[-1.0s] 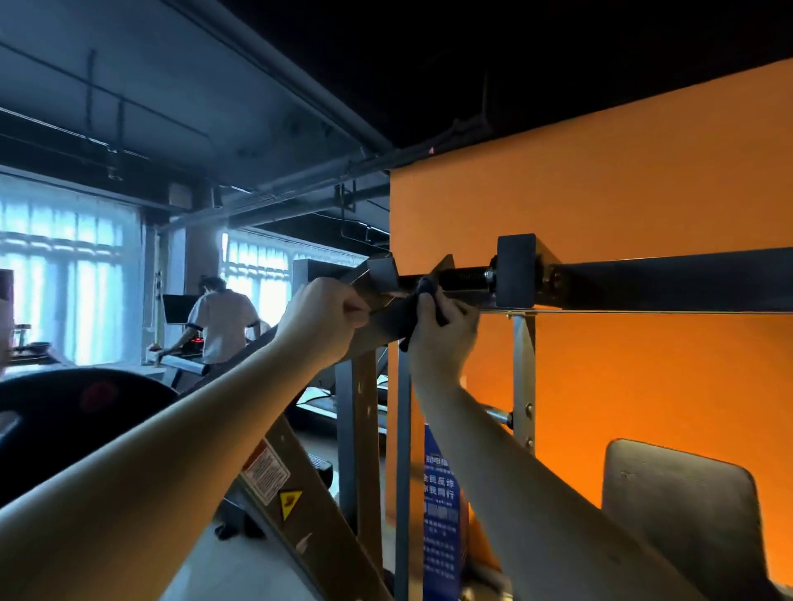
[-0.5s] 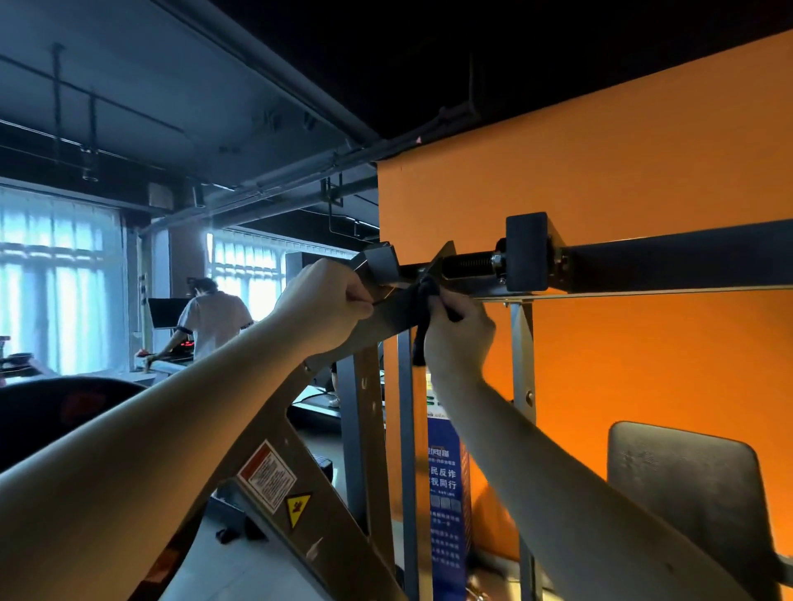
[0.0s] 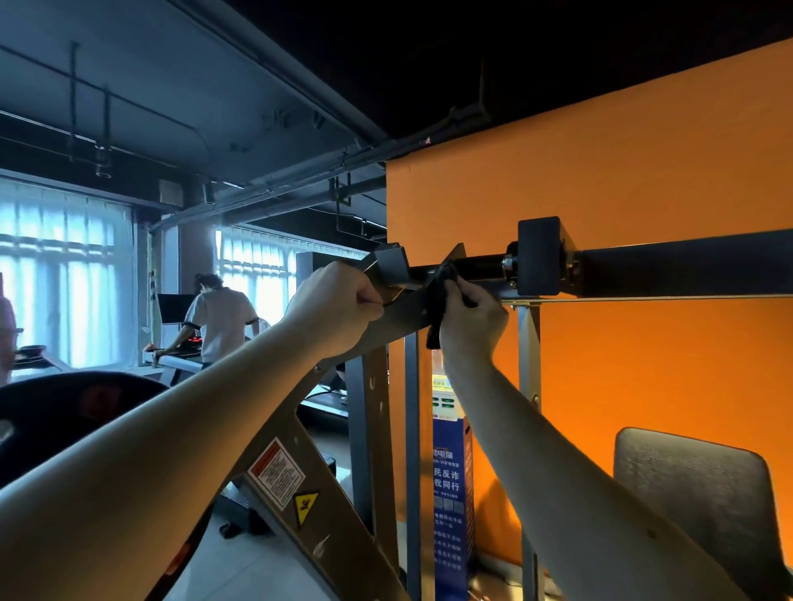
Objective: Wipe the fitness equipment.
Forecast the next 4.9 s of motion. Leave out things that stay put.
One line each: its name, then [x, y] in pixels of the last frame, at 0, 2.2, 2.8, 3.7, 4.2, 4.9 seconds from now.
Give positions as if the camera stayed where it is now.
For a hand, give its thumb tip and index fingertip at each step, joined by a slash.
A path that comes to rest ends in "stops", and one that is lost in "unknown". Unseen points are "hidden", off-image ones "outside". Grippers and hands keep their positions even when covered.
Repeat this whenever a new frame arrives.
dark cleaning cloth with green trim: [437, 295] hidden [310, 369] [232, 449] [259, 433] [259, 464]
left hand: [378, 300]/[383, 305] [253, 332]/[259, 345] [225, 349]/[240, 355] [195, 395]/[168, 448] [194, 397]/[186, 423] [191, 400]/[164, 438]

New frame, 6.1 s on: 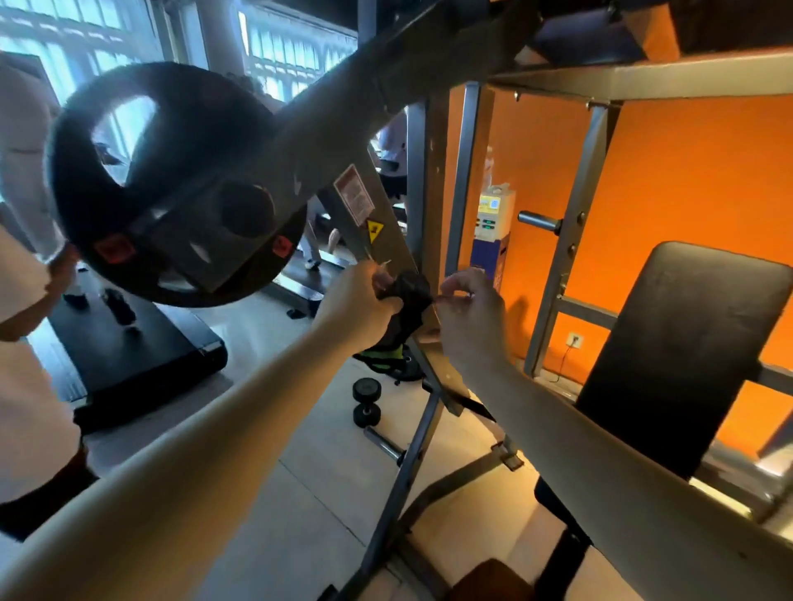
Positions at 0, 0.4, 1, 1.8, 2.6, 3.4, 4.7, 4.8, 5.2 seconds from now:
dark cleaning cloth with green trim: [404, 306] [397, 323] [401, 324] [394, 202] [307, 170] [306, 202] [215, 192] [207, 224] [217, 274]
left hand: [399, 299]/[392, 281] [388, 297]/[396, 285] [387, 311]/[389, 297] [352, 181]/[357, 188] [251, 121]/[265, 151] [203, 155]/[205, 192] [147, 212]/[157, 221] [138, 222]/[148, 230] [135, 234]/[143, 231]
right hand: [438, 298]/[439, 286] [386, 324]/[399, 284] [409, 306]/[401, 286] [390, 191]/[403, 176] [300, 177]/[297, 153] [306, 206]/[299, 185] [208, 202]/[213, 176] [204, 246]/[201, 216] [210, 283]/[206, 257]

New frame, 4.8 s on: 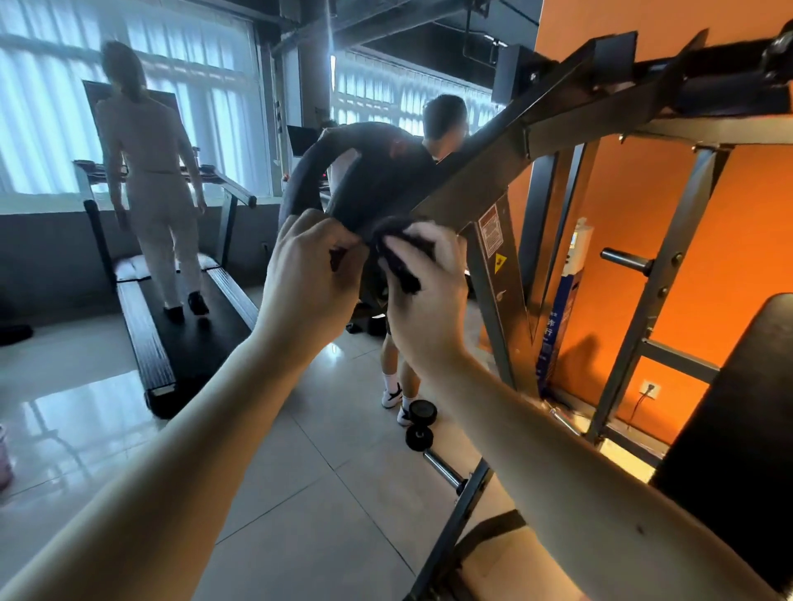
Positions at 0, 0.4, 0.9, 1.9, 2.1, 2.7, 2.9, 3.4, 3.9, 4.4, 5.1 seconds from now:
dark cleaning cloth with green trim: [394, 250] [393, 292] [397, 306] [416, 286] [393, 311] [421, 341] [477, 404] [752, 599] outside outside outside
left hand: [355, 246]/[359, 253] [348, 256]/[351, 253] [347, 259]/[351, 255] [336, 312]/[327, 250] [321, 312]/[339, 251] [333, 327]/[345, 259] [415, 399]/[412, 354] [721, 586]/[740, 560] outside outside outside
right hand: [389, 268]/[391, 244] [386, 298]/[387, 277] [390, 306]/[394, 287] [408, 286]/[415, 264] [385, 313]/[390, 297] [418, 331]/[418, 320] [475, 383]/[477, 375] [760, 562]/[751, 563] outside outside outside

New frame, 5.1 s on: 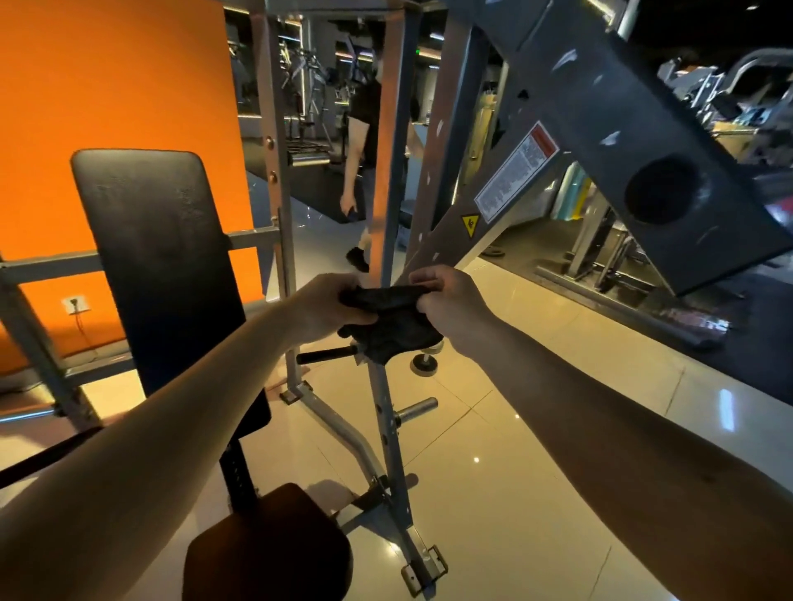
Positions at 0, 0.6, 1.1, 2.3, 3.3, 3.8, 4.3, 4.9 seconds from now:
dark cleaning cloth with green trim: [390, 318] [389, 254] [451, 77] outside outside outside outside outside
left hand: [373, 319]/[372, 307] [388, 235]/[391, 225] [436, 37]/[429, 39] outside outside outside outside [501, 15]/outside
right hand: [418, 301]/[410, 276] [406, 225]/[403, 218] [503, 14]/outside outside outside outside outside [589, 6]/outside

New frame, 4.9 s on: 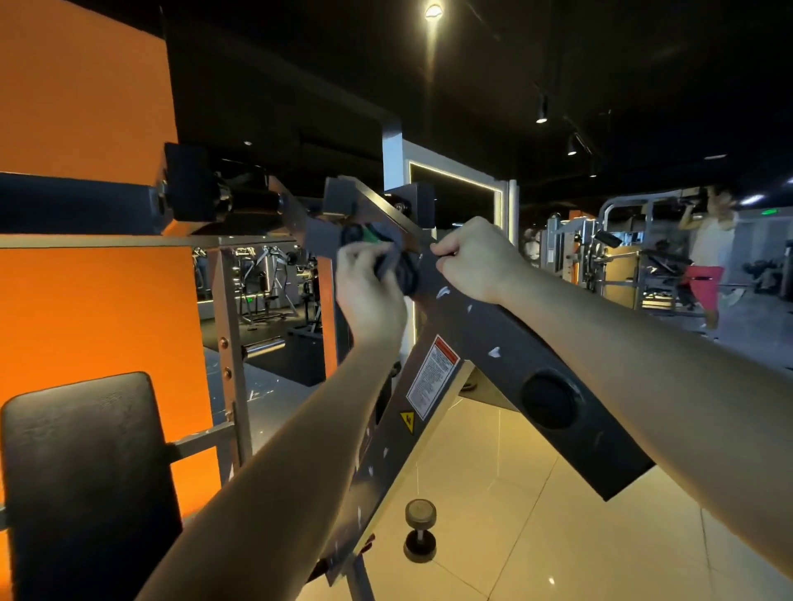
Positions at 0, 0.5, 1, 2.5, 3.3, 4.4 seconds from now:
dark cleaning cloth with green trim: [384, 254] [404, 278] [422, 275] [452, 307] [496, 378] [591, 420]
left hand: [384, 269]/[386, 252] [406, 294]/[412, 278] [430, 281]/[429, 268] [459, 301]/[451, 288] [500, 392]/[509, 375] [609, 454]/[612, 432]
right hand: [444, 260]/[432, 251] [445, 259]/[434, 244] [479, 286]/[469, 269] [521, 318]/[505, 303] [543, 333]/[524, 315] [641, 400]/[610, 390]

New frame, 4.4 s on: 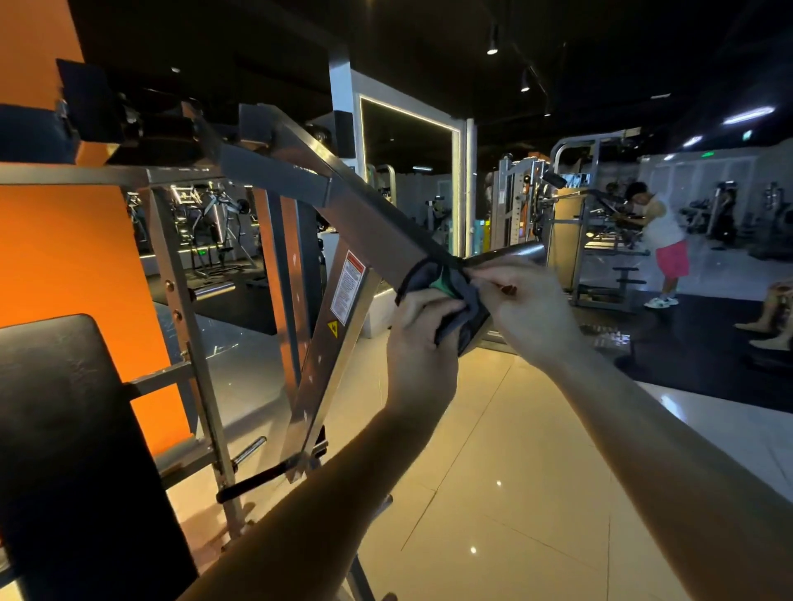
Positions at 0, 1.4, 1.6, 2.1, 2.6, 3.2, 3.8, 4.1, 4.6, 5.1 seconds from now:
dark cleaning cloth with green trim: [444, 297] [311, 313] [289, 329] [318, 317] [307, 350] [300, 368] [294, 387] [302, 380] [303, 381] [303, 405]
left hand: [454, 320]/[458, 304] [314, 315]/[319, 313] [285, 310]/[289, 307] [322, 324]/[322, 316] [316, 355]/[312, 352] [303, 371]/[304, 370] [297, 388]/[298, 385] [305, 385]/[305, 381] [304, 388]/[307, 385] [305, 410]/[308, 406]
right hand: [477, 279]/[459, 275] [334, 242]/[338, 218] [299, 289]/[299, 274] [342, 324]/[365, 311] [331, 339]/[363, 315] [328, 356]/[348, 338] [321, 376]/[342, 361] [324, 379]/[342, 368] [322, 382]/[339, 371] [317, 392]/[335, 383]

